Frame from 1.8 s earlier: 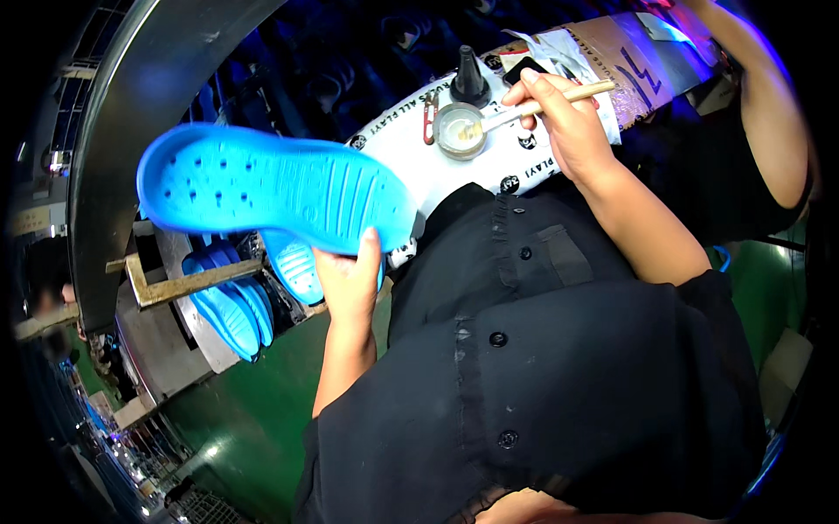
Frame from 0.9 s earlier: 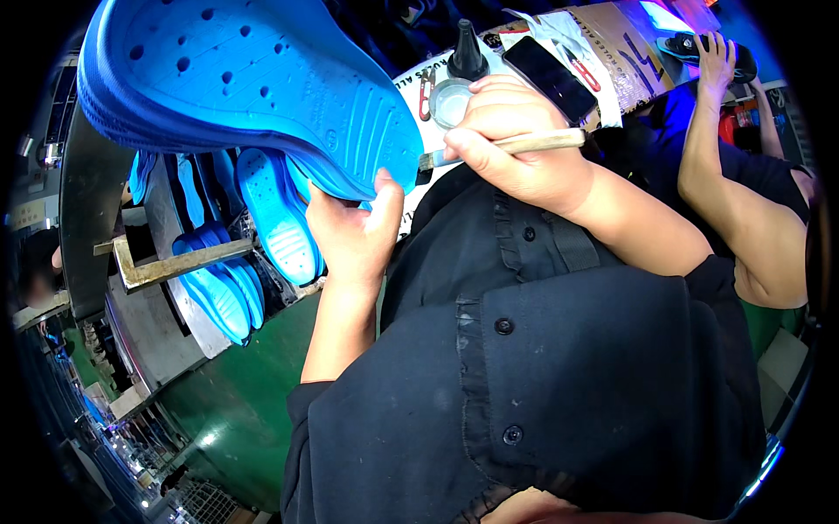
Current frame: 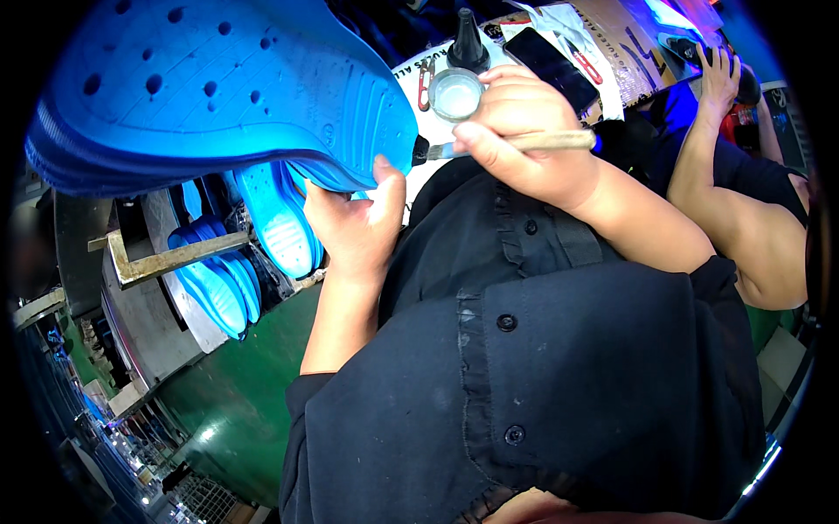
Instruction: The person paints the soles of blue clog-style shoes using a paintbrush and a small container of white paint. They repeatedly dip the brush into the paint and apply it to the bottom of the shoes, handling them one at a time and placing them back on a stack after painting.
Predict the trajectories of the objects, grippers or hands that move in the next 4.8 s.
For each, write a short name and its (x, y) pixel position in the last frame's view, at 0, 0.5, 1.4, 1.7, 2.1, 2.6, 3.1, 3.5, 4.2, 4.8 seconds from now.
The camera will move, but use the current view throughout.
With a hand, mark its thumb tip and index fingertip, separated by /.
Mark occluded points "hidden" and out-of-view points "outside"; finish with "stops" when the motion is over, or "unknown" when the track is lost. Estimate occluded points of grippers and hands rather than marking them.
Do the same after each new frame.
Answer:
wooden-handled paintbrush: (509, 144) (514, 137) (536, 133) (513, 147) (521, 138) (616, 120) (640, 135) (608, 123) (567, 107) (524, 129)
blue shoe sole: (249, 98) (247, 108) (233, 147) (230, 140) (227, 148) outside hidden hidden hidden hidden
blue shoe sole: hidden hidden hidden hidden hidden hidden hidden (274, 170) (271, 204) (261, 133)
left hand: (382, 160)/(348, 146) (385, 157)/(346, 141) (384, 159)/(345, 134) (383, 152)/(338, 130) (387, 151)/(342, 127) (331, 147)/(271, 64) unknown
right hand: (457, 143)/(478, 143) (461, 132)/(476, 142) (482, 124)/(493, 128) (460, 147)/(475, 142) (476, 127)/(486, 134) (585, 96)/(575, 116) (626, 110)/(618, 125) (603, 100)/(588, 119) (560, 79)/(548, 104) (479, 113)/(479, 138)

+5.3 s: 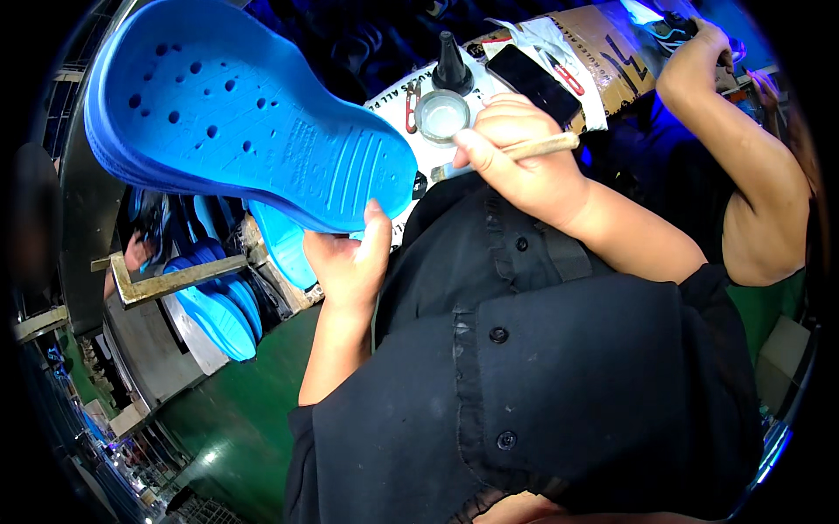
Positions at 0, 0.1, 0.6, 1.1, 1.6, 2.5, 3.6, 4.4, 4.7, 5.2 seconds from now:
wooden-handled paintbrush: (506, 155) (506, 152) (498, 165) (488, 172) (499, 165) (606, 124) (595, 114) (487, 90) (480, 98) (514, 78)
blue shoe sole: (256, 124) (257, 126) (255, 139) (244, 155) (237, 169) outside hidden hidden hidden hidden
blue shoe sole: (283, 242) (283, 242) (283, 242) (283, 242) (283, 242) (283, 242) (283, 242) (320, 211) (299, 186) (226, 169)
left hand: (373, 203)/(345, 178) (374, 204)/(348, 179) (374, 205)/(352, 183) (379, 200)/(363, 183) (385, 193)/(362, 174) (343, 190)/(336, 96) (311, 292)/(315, 298) (340, 269)/(348, 257) (330, 256)/(327, 239) (347, 210)/(318, 193)
right hand: (459, 145)/(473, 161) (460, 143)/(470, 159) (453, 157)/(464, 164) (447, 166)/(460, 167) (450, 162)/(463, 166) (586, 100)/(575, 120) (591, 88)/(575, 109) (460, 86)/(468, 98) (459, 89)/(465, 102) (500, 55)/(483, 80)

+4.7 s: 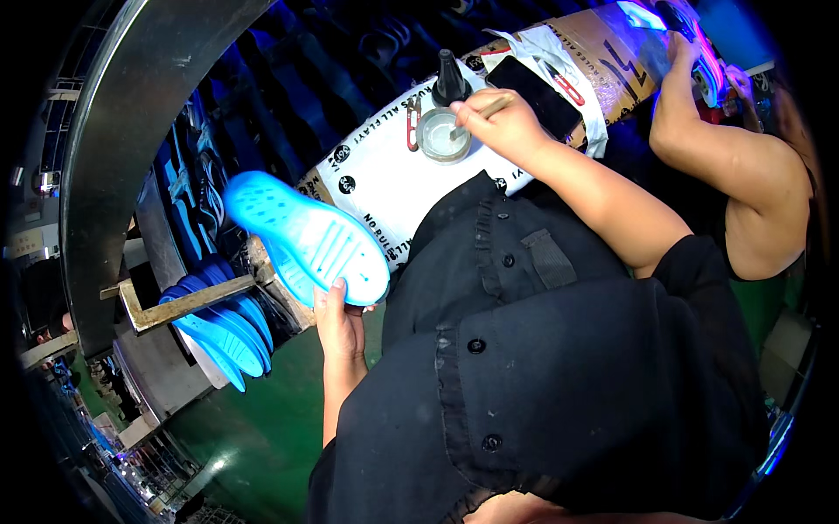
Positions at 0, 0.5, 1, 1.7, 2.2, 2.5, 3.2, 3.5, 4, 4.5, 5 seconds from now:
wooden-handled paintbrush: (481, 115) (515, 100) (480, 190) (492, 170) (482, 193) (476, 187) (550, 140) (574, 127) (571, 135) (593, 131) (610, 127)
blue shoe sole: (309, 236) (238, 236) (219, 231) (237, 212) (244, 218) (247, 209) (183, 200) outside (365, 212) (673, 64) hidden
blue shoe sole: (288, 271) (288, 271) (288, 271) (288, 271) (288, 271) (288, 271) (288, 271) (288, 271) (288, 271) (288, 271) (296, 242)
left hand: (338, 278)/(334, 260) (354, 236)/(324, 219) (373, 215)/(344, 198) (372, 215)/(342, 201) (376, 213)/(352, 202) (379, 213)/(359, 203) (340, 215)/(304, 190) (376, 292)/(338, 169) (358, 229)/(373, 219) (536, 244)/(516, 161) unknown
right hand: (459, 108)/(466, 120) (501, 77)/(485, 102) (435, 190)/(450, 189) (442, 171)/(458, 172) (427, 202)/(448, 199) (422, 200)/(438, 192) (506, 122)/(506, 144) (556, 102)/(544, 128) (563, 104)/(548, 134) (572, 112)/(561, 133) (603, 104)/(589, 122)

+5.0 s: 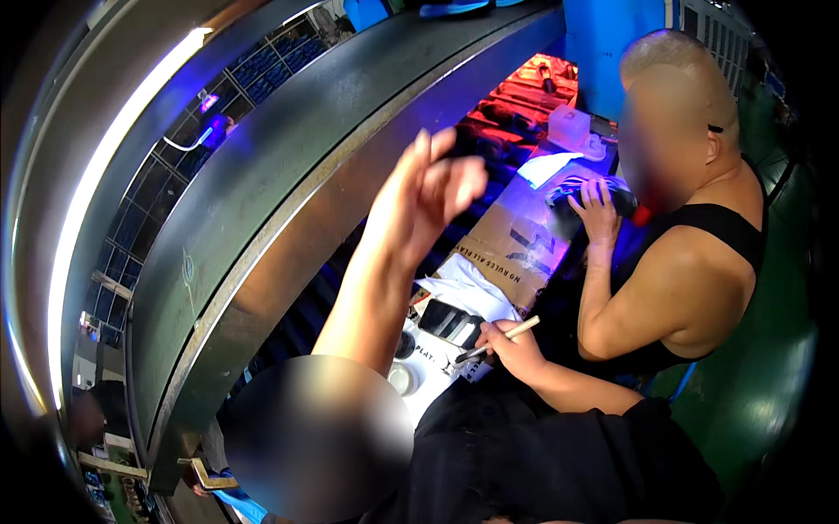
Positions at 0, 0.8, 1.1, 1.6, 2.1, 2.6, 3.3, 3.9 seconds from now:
wooden-handled paintbrush: (498, 339) (435, 363) (434, 370) (407, 384) (395, 431) (394, 427) (393, 434) (403, 423)
blue shoe sole: (303, 463) (306, 453) (306, 449) (286, 462) (270, 449) (267, 456) (270, 459) (273, 459)
left hand: (420, 138)/(454, 138) (327, 472)/(328, 471) (337, 466)/(329, 457) (345, 466)/(328, 455) (344, 445)/(320, 434) (343, 446)/(315, 435) (344, 442)/(314, 431) (344, 439)/(314, 427)
right hand: (485, 327)/(481, 344) (421, 348)/(425, 365) (420, 355)/(425, 372) (389, 374)/(397, 387) (370, 432)/(383, 432) (372, 428)/(383, 427) (371, 435)/(382, 431) (378, 424)/(389, 423)

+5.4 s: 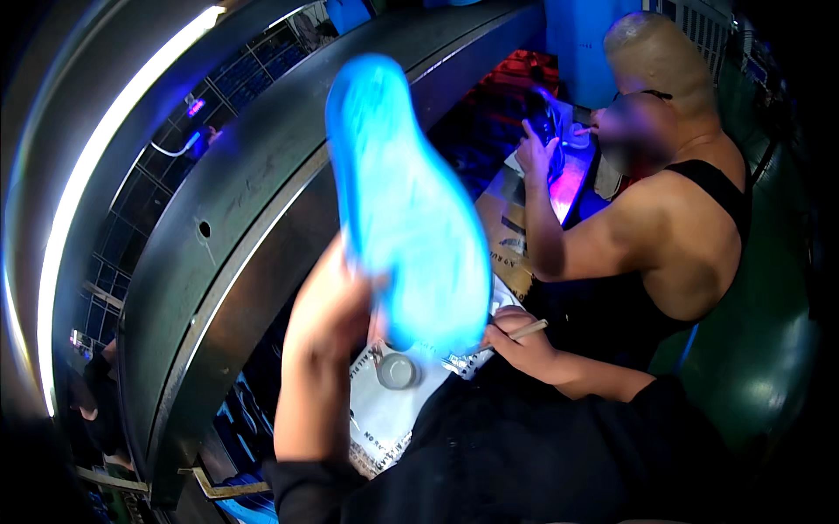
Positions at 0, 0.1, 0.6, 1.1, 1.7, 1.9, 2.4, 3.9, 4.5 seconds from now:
wooden-handled paintbrush: (505, 339) (520, 331) (500, 331) (328, 414) (291, 483) (293, 484) hidden (344, 394) (431, 345)
blue shoe sole: (406, 216) (442, 47) hidden hidden hidden hidden hidden hidden hidden
stack of blue shoe soles: (263, 503) (263, 503) (263, 503) (263, 503) (266, 507) (260, 514) outside (297, 477) (297, 477)
blue shoe sole: hidden hidden hidden (242, 514) (274, 487) (270, 494) (317, 512) (320, 460) (328, 436)
left hand: (370, 259)/(380, 224) (380, 80)/(396, 87) outside (285, 522)/(274, 515) (261, 512)/(272, 513) (264, 515)/(275, 507) outside (332, 489)/(322, 489) (342, 480)/(340, 455)
right hand: (486, 330)/(491, 342) (498, 323)/(502, 335) (482, 322)/(482, 336) (308, 409)/(326, 420) (290, 501)/(304, 485) (287, 504)/(297, 476) (304, 495)/(315, 485) (350, 413)/(347, 401) (419, 340)/(420, 347)

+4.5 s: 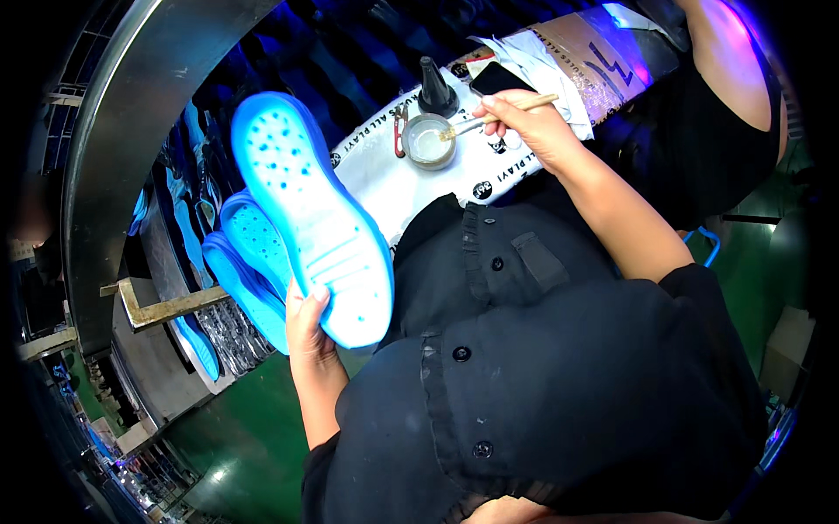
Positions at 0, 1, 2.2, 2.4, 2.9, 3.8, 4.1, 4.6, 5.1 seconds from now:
wooden-handled paintbrush: (498, 115) (460, 117) (453, 160) (442, 176) (453, 168) (462, 179) (455, 179) (566, 127) (618, 135)
blue shoe sole: (312, 220) (252, 234) (220, 173) (216, 170) (221, 171) (226, 181) (227, 174) (228, 123) hidden
left hand: (324, 292)/(321, 253) (319, 259)/(287, 244) (335, 210)/(298, 193) (338, 209)/(298, 192) (342, 213)/(307, 197) (350, 211)/(318, 197) (352, 211)/(324, 200) (279, 266)/(236, 179) unknown
right hand: (488, 101)/(478, 116) (439, 116)/(448, 126) (428, 149)/(426, 159) (408, 176)/(415, 177) (419, 168)/(431, 168) (416, 188)/(433, 183) (413, 179)/(425, 178) (535, 112)/(530, 133) (614, 114)/(598, 129)

